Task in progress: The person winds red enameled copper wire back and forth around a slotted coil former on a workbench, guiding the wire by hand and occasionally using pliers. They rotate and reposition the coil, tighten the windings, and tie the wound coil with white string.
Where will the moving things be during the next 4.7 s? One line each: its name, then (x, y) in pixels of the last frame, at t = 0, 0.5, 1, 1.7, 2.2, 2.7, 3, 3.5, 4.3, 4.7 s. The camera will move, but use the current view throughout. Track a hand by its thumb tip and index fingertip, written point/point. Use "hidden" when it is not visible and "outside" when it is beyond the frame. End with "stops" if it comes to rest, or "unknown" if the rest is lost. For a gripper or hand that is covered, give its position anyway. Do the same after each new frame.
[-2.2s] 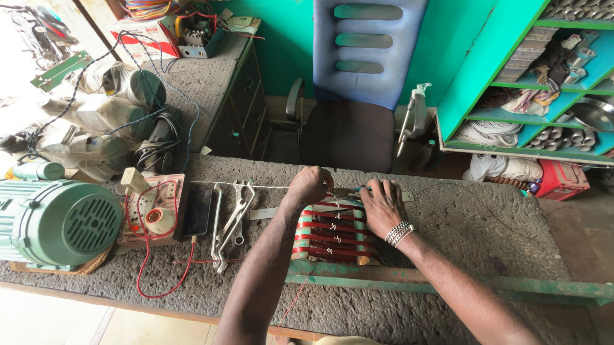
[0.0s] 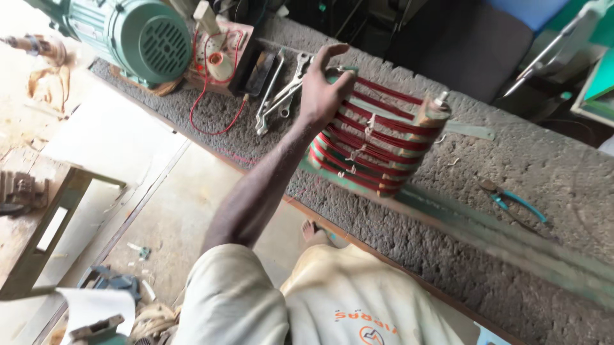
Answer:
coil former with red wire on a long green bar: (376, 139) (383, 127) (339, 193) (356, 170) (368, 162) (369, 151) stops
white string: (280, 46) (280, 46) (280, 46) (280, 46) (280, 46) (283, 45) (289, 57) (278, 42) (281, 52) (296, 61)
left hand: (350, 79)/(342, 49) (309, 80)/(335, 68) (299, 172)/(311, 171) (313, 171)/(321, 147) (337, 161)/(344, 139) (328, 63)/(331, 55) (351, 55)/(354, 58) (343, 53)/(342, 52) (334, 109)/(337, 105) (369, 103)/(372, 101)

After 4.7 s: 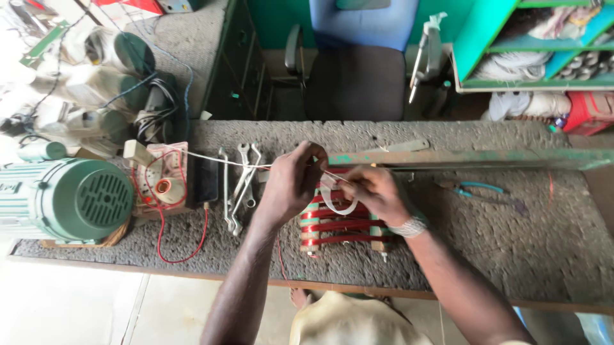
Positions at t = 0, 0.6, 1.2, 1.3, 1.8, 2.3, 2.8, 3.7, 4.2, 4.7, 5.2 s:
white string: (251, 165) (292, 164) (273, 182) (277, 190) (277, 174) (280, 177) (268, 172) stops
left hand: (321, 164)/(323, 161) (275, 154)/(276, 160) (359, 216)/(354, 190) (358, 214)/(354, 203) (353, 234)/(352, 231) (357, 229)/(357, 224) (354, 229)/(353, 224) (337, 234)/(337, 227) (337, 233)/(343, 227) (347, 233)/(345, 223) (348, 236)/(348, 227)
right hand: (343, 191)/(339, 184) (381, 178)/(382, 176) (356, 210)/(356, 203) (364, 210)/(364, 205) (404, 268)/(405, 261) (386, 251)/(383, 247) (365, 222)/(365, 220) (347, 242)/(345, 239) (364, 237)/(356, 230) (354, 218)/(358, 216) (364, 239)/(351, 239)

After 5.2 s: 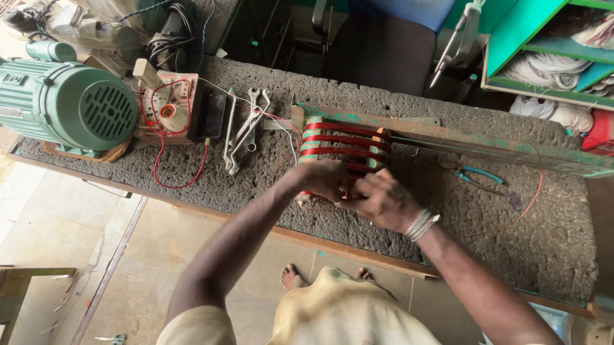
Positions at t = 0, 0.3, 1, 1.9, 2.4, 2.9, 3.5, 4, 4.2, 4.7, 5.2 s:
white string: (275, 121) (273, 122) (249, 151) (260, 138) (250, 144) (250, 143) (255, 148) (251, 143) (245, 151) (250, 146) (248, 146)
left hand: (341, 204)/(342, 196) (335, 193)/(329, 190) (335, 195)/(334, 197) (331, 195)/(327, 194) (341, 206)/(339, 209) (350, 214)/(347, 211) (340, 207)/(335, 206) (337, 205)/(333, 204) (334, 207)/(332, 212) (337, 199)/(338, 202) (339, 209)/(338, 204)
right hand: (356, 207)/(343, 204) (351, 197)/(355, 194) (341, 185)/(344, 182) (341, 204)/(339, 189) (346, 206)/(345, 199) (357, 209)/(359, 202) (344, 207)/(342, 199) (346, 193)/(350, 193) (349, 190)/(353, 190) (345, 192)/(348, 188) (350, 203)/(347, 200)

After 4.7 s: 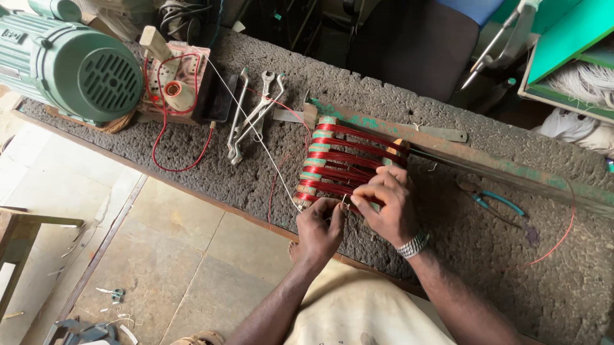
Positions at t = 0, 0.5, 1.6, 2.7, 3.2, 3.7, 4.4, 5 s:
white string: (257, 135) (256, 134) (256, 137) (267, 130) (268, 129) (264, 124) (274, 117) (272, 109)
blue-handled cutting pliers: (492, 204) (492, 204) (476, 201) (378, 201) (372, 206) (446, 189) (464, 211) (464, 211)
left hand: (342, 203)/(342, 205) (342, 214)/(342, 208) (341, 216)/(351, 203) (338, 202)/(336, 201) (336, 202)/(334, 198) (333, 190)/(331, 179) (355, 187)/(357, 183) (342, 186)/(339, 185)
right hand: (351, 198)/(355, 194) (354, 208)/(352, 205) (466, 209)/(482, 199) (394, 215)/(384, 195) (390, 216)/(382, 208) (454, 213)/(446, 194) (384, 190)/(388, 188) (357, 201)/(348, 200)

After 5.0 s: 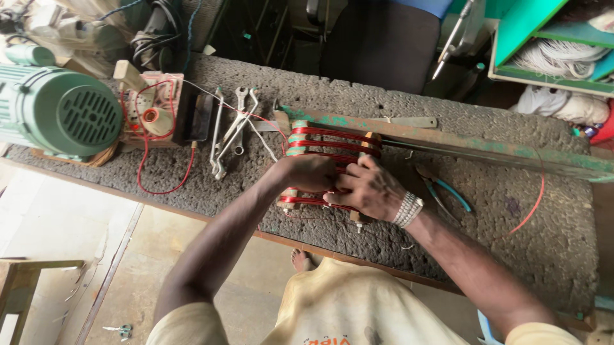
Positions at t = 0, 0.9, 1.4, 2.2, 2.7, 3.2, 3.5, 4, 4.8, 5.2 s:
white string: (249, 122) (253, 121) (243, 120) (231, 141) (238, 148) (239, 140) (236, 143) (235, 141) (232, 140) (238, 139)
left hand: (329, 187)/(326, 187) (353, 172)/(359, 165) (337, 191)/(342, 182) (327, 182)/(323, 183) (338, 192)/(335, 188) (324, 188)/(322, 190) stops
right hand: (343, 198)/(334, 199) (359, 168)/(364, 160) (347, 195)/(340, 190) (333, 191)/(336, 190) (335, 187)/(341, 184) (330, 181)/(335, 177) (328, 193)/(326, 185) (331, 190)/(334, 183) (334, 180)/(338, 176) (331, 186)/(330, 182)

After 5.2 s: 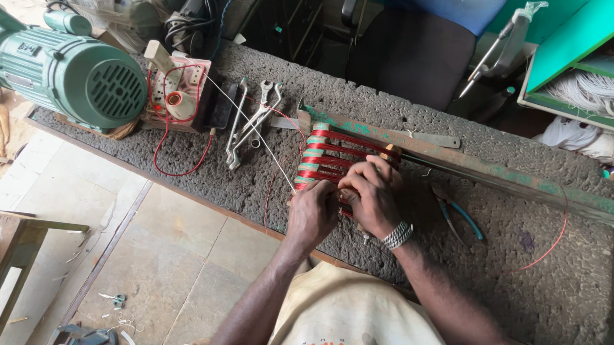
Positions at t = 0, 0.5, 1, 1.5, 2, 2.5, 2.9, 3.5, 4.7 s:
white string: (257, 132) (255, 132) (254, 133) (250, 137) (268, 124) (267, 117) (265, 116) (257, 123) (259, 126)
blue-handled cutting pliers: (455, 213) (455, 213) (455, 213) (455, 213) (446, 206) (418, 212) (371, 192) (367, 193) (458, 224)
left hand: (335, 193)/(333, 193) (334, 194)/(334, 192) (338, 193)/(336, 191) (339, 202)/(336, 197) (342, 201)/(351, 189) (343, 186)/(332, 188) (334, 185)/(332, 182) (333, 186)/(334, 183) (354, 176)/(366, 163)
right hand: (342, 192)/(342, 187) (339, 204)/(349, 197) (353, 197)/(359, 193) (351, 188)/(357, 190) (435, 224)/(453, 218) (420, 236)/(420, 228) (389, 209)/(379, 192) (385, 209)/(377, 194) (381, 213)/(396, 186)

